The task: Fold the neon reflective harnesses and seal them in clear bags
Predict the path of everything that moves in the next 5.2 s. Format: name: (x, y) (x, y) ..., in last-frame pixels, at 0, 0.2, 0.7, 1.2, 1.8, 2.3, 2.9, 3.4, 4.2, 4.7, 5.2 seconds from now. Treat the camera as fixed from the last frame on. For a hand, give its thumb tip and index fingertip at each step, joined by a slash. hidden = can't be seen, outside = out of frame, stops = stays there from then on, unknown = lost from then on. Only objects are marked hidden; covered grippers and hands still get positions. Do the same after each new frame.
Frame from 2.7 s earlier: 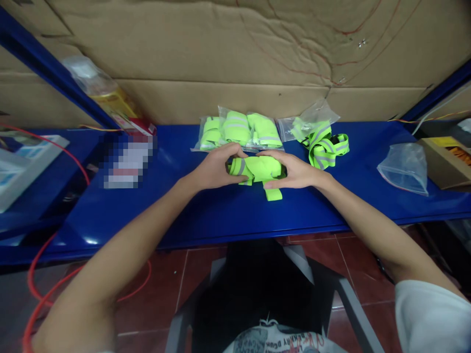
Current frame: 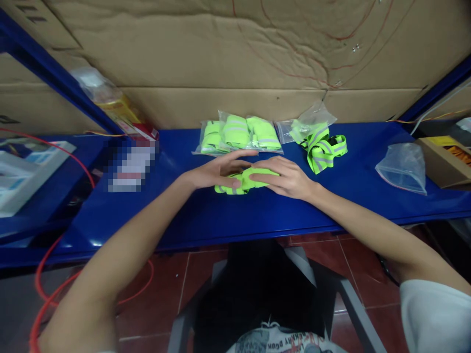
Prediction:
neon reflective harness: (247, 180) (247, 180) (250, 163) (246, 156) (256, 166) (260, 176) (262, 170) (255, 161) (253, 152) (252, 152) (259, 157)
clear zip bag: (305, 123) (305, 123) (305, 123) (308, 123) (290, 124) (279, 131) (276, 130) (280, 128) (271, 120) (271, 131) (267, 145)
left hand: (242, 190)/(259, 156) (247, 188)/(263, 161) (250, 167)/(253, 148) (251, 165)/(246, 139) (256, 182)/(259, 152) (257, 188)/(264, 163) (259, 186)/(264, 159) (254, 175)/(259, 152) (256, 168)/(252, 145) (258, 166)/(249, 149) (244, 164)/(240, 137)
right hand: (264, 183)/(247, 182) (264, 183)/(249, 175) (283, 142)/(280, 129) (289, 144)/(283, 143) (277, 148)/(277, 141) (275, 155)/(275, 150) (271, 152)/(273, 160) (270, 157)/(263, 152) (271, 147)/(276, 172) (262, 147)/(248, 149) (258, 151)/(248, 150)

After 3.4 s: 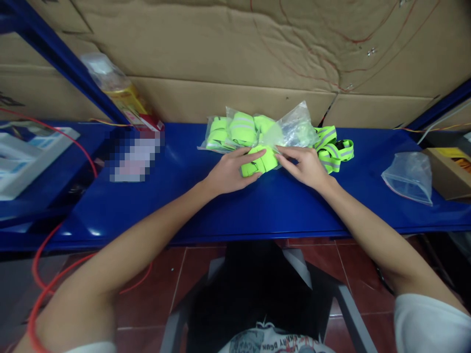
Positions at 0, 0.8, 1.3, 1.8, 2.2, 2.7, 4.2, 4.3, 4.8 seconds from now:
neon reflective harness: (261, 160) (260, 151) (260, 151) (266, 157) (268, 151) (269, 152) (260, 148) (261, 145) (261, 142)
clear zip bag: (291, 128) (284, 119) (282, 130) (279, 144) (283, 144) (282, 145) (265, 145) stops
left hand: (259, 174)/(265, 152) (262, 167)/(259, 143) (265, 165)/(257, 148) (252, 162)/(249, 135) (269, 175)/(262, 141) (269, 175)/(260, 138) (270, 170)/(262, 140) (270, 171)/(261, 138) (263, 160)/(260, 145)
right hand: (277, 157)/(270, 151) (279, 147)/(282, 173) (271, 147)/(255, 148) (266, 150)/(255, 149) (272, 146)/(260, 147) (269, 148)/(256, 149) (263, 156)/(266, 167) (264, 155)/(265, 166) (261, 174)/(264, 145)

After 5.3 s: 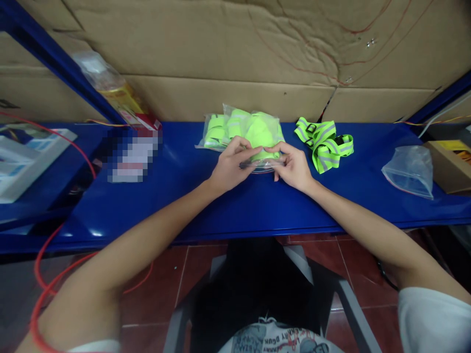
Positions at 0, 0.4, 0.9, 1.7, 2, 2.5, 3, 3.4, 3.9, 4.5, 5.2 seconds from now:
neon reflective harness: (262, 139) (261, 152) (261, 171) (259, 176) (258, 180) (259, 175) (262, 178) (262, 182) (264, 185) (264, 189) (265, 194)
clear zip bag: (263, 143) (265, 153) (263, 166) (260, 173) (259, 176) (261, 171) (263, 175) (263, 179) (265, 182) (266, 186) (266, 192)
left hand: (259, 163)/(264, 150) (266, 181)/(254, 130) (261, 153)/(257, 159) (249, 139)/(246, 150) (249, 142)/(244, 150) (246, 140)/(240, 146) (251, 145)/(243, 151) (254, 149)/(248, 154) (256, 150)/(252, 155) (258, 155)/(252, 159) (258, 164)/(254, 166)
right hand: (263, 163)/(264, 154) (276, 149)/(274, 143) (273, 148)/(269, 158) (269, 151)/(266, 149) (267, 155)/(265, 154) (278, 139)/(282, 148) (279, 139)/(279, 148) (274, 146)/(274, 147) (271, 150)/(270, 149) (268, 155)/(269, 152) (265, 160)/(265, 158)

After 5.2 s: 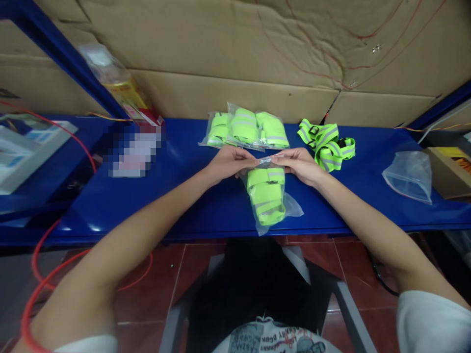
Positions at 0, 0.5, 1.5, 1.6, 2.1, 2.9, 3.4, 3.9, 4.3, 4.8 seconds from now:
neon reflective harness: (266, 194) (266, 193) (273, 197) (273, 197) (271, 199) (265, 201) (267, 196) (268, 197) (268, 200) (265, 171)
clear zip bag: (268, 192) (268, 192) (274, 194) (274, 195) (273, 196) (267, 198) (268, 193) (269, 194) (269, 197) (266, 169)
left hand: (261, 163)/(257, 165) (260, 162)/(257, 164) (263, 168)/(260, 169) (264, 169)/(260, 169) (264, 168)/(259, 171) (265, 166)/(259, 171) (262, 163)/(260, 165) (262, 165)/(259, 167) (266, 166)/(257, 173) (246, 138)/(241, 150)
right hand: (268, 160)/(267, 158) (270, 159)/(268, 157) (269, 165)/(270, 162) (269, 166)/(270, 163) (267, 167)/(267, 164) (267, 164)/(266, 162) (270, 156)/(270, 162) (270, 156)/(268, 158) (267, 163)/(265, 163) (288, 138)/(264, 158)

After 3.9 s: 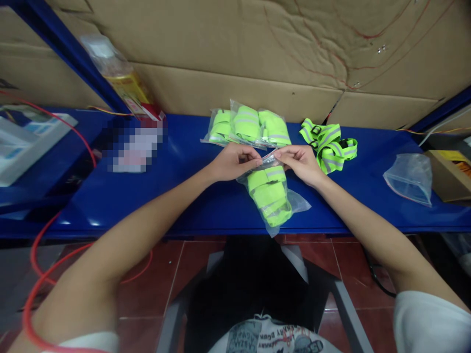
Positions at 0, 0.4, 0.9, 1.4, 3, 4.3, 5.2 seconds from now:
neon reflective harness: (269, 195) (270, 199) (268, 170) (234, 108) (251, 108) stops
clear zip bag: (271, 192) (270, 196) (269, 168) (232, 114) (249, 110) stops
neon reflective harness: (330, 145) (330, 145) (330, 145) (330, 145) (319, 147) hidden (287, 148)
left hand: (264, 164)/(261, 166) (269, 164)/(259, 171) (250, 135)/(244, 147) (227, 115)/(224, 124) (237, 124)/(220, 118) (253, 144)/(247, 135) (270, 170)/(261, 168)
right hand: (273, 155)/(271, 157) (270, 161)/(267, 161) (291, 137)/(267, 156) (303, 126)/(272, 145) (326, 122)/(329, 125) unknown

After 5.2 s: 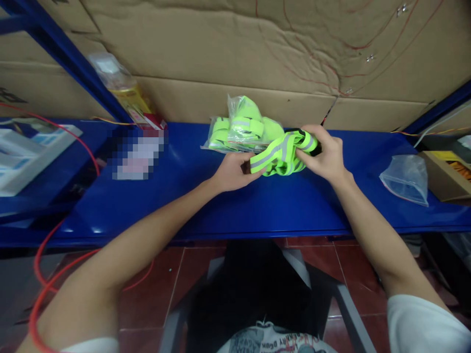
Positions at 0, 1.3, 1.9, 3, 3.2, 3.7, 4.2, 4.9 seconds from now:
neon reflective harness: (283, 153) (274, 153) (270, 155) (286, 159) (295, 161) (284, 180) (290, 164) (307, 144)
left hand: (267, 174)/(259, 172) (247, 143)/(246, 130) (257, 154)/(248, 133) (261, 161)/(250, 151) (266, 183)/(264, 170) (270, 200)/(278, 187) (274, 217)/(272, 183) (229, 135)/(239, 164)
right hand: (293, 152)/(294, 132) (285, 152)/(286, 138) (280, 167)/(279, 137) (324, 121)/(315, 120) (345, 108)/(321, 121) (326, 120)/(302, 143) (343, 112)/(328, 122) (393, 105)/(375, 110)

